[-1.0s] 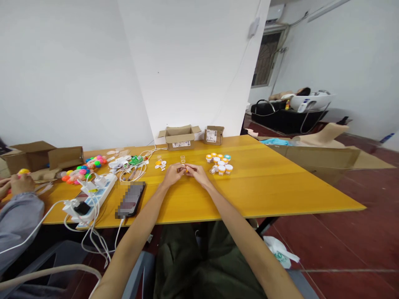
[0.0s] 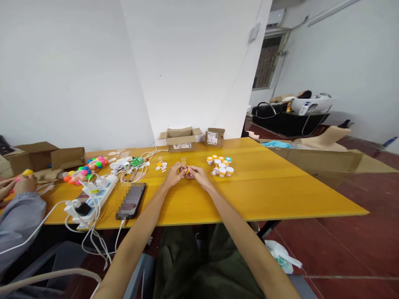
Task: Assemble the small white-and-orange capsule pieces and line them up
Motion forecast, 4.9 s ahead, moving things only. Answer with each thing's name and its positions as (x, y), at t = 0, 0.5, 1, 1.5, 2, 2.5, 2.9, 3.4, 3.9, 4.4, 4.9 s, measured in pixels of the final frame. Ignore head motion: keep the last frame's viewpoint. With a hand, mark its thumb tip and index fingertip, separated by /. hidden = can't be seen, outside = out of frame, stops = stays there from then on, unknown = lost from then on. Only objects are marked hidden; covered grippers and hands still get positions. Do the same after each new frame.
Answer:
orange capsule cap: (185, 170) (184, 169) (176, 171) hidden hidden hidden hidden hidden hidden hidden hidden
left hand: (187, 170)/(187, 171) (186, 172)/(187, 168) (177, 173)/(179, 171) (180, 171)/(183, 169) (189, 173)/(191, 173) (188, 171)/(190, 173) stops

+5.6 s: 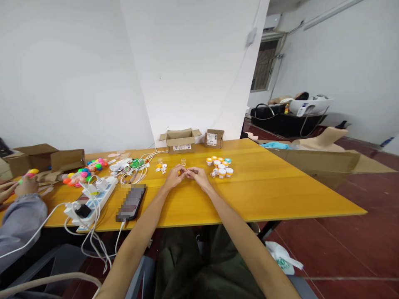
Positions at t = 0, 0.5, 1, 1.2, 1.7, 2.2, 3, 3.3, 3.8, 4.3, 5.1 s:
left hand: (187, 172)/(187, 174) (187, 173)/(186, 175) (187, 173)/(187, 174) (188, 173)/(187, 175) (186, 173)/(186, 175) (185, 177)/(187, 178) (186, 176)/(188, 179) (182, 172)/(185, 172) (185, 172)/(186, 166) (193, 175)/(190, 167) (190, 168)/(189, 164)
right hand: (183, 171)/(185, 172) (184, 172)/(185, 172) (184, 172)/(185, 172) (184, 172)/(185, 172) (185, 171)/(185, 171) (187, 170)/(188, 171) (190, 176)/(188, 177) (191, 179)/(188, 180) (191, 175)/(188, 176) (194, 170)/(192, 172) (195, 171)/(193, 173)

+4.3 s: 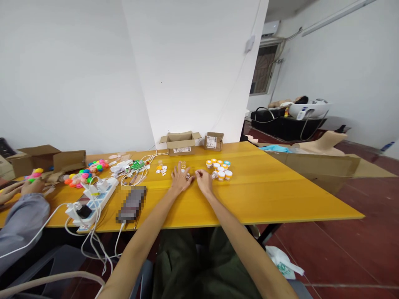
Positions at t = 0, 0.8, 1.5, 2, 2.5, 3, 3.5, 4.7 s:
left hand: (193, 177)/(190, 170) (190, 170)/(189, 166) (188, 166)/(187, 165) (187, 164)/(187, 163) (188, 162)/(187, 161) (189, 161)/(187, 160) (179, 156)/(182, 154) (177, 174)/(183, 169)

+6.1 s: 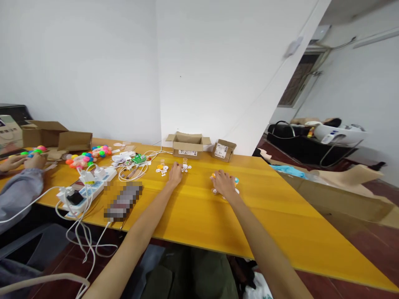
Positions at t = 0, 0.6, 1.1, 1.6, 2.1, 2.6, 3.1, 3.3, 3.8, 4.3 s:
left hand: (178, 173)/(183, 169) (178, 174)/(183, 169) (180, 169)/(183, 169) (194, 180)/(194, 182) (189, 180)/(189, 186) (187, 176)/(187, 184) (185, 172)/(181, 184) (184, 171)/(181, 183) (185, 174)/(183, 183) (185, 176)/(183, 184)
right hand: (212, 178)/(212, 177) (213, 179)/(214, 177) (186, 184)/(188, 184) (189, 186)/(188, 185) (188, 190)/(187, 188) (185, 187)/(186, 187) (184, 186)/(184, 188) (183, 186)/(183, 187) (184, 187)/(184, 186) (186, 188)/(186, 187)

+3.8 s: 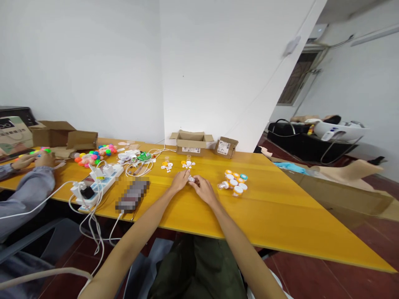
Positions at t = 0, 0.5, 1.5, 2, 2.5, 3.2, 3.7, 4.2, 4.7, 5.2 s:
left hand: (190, 170)/(188, 179) (190, 171)/(187, 180) (175, 172)/(175, 169) (190, 173)/(191, 177) (192, 171)/(189, 178) stops

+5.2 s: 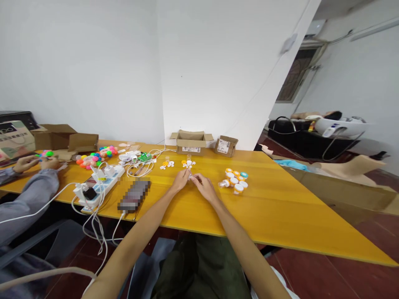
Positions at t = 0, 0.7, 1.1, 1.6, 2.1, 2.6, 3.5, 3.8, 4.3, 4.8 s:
white capsule insert: (191, 177) (190, 176) (184, 171) (187, 171) (189, 175) (193, 177) (193, 178) (195, 178) (197, 176) (198, 175)
left hand: (191, 168)/(189, 178) (187, 165)/(187, 176) (181, 161)/(183, 171) (187, 164)/(185, 171) (192, 166)/(190, 175) (196, 170)/(191, 179) (197, 171)/(192, 180) (196, 170)/(190, 180) (191, 171)/(190, 176) (189, 179)/(191, 178)

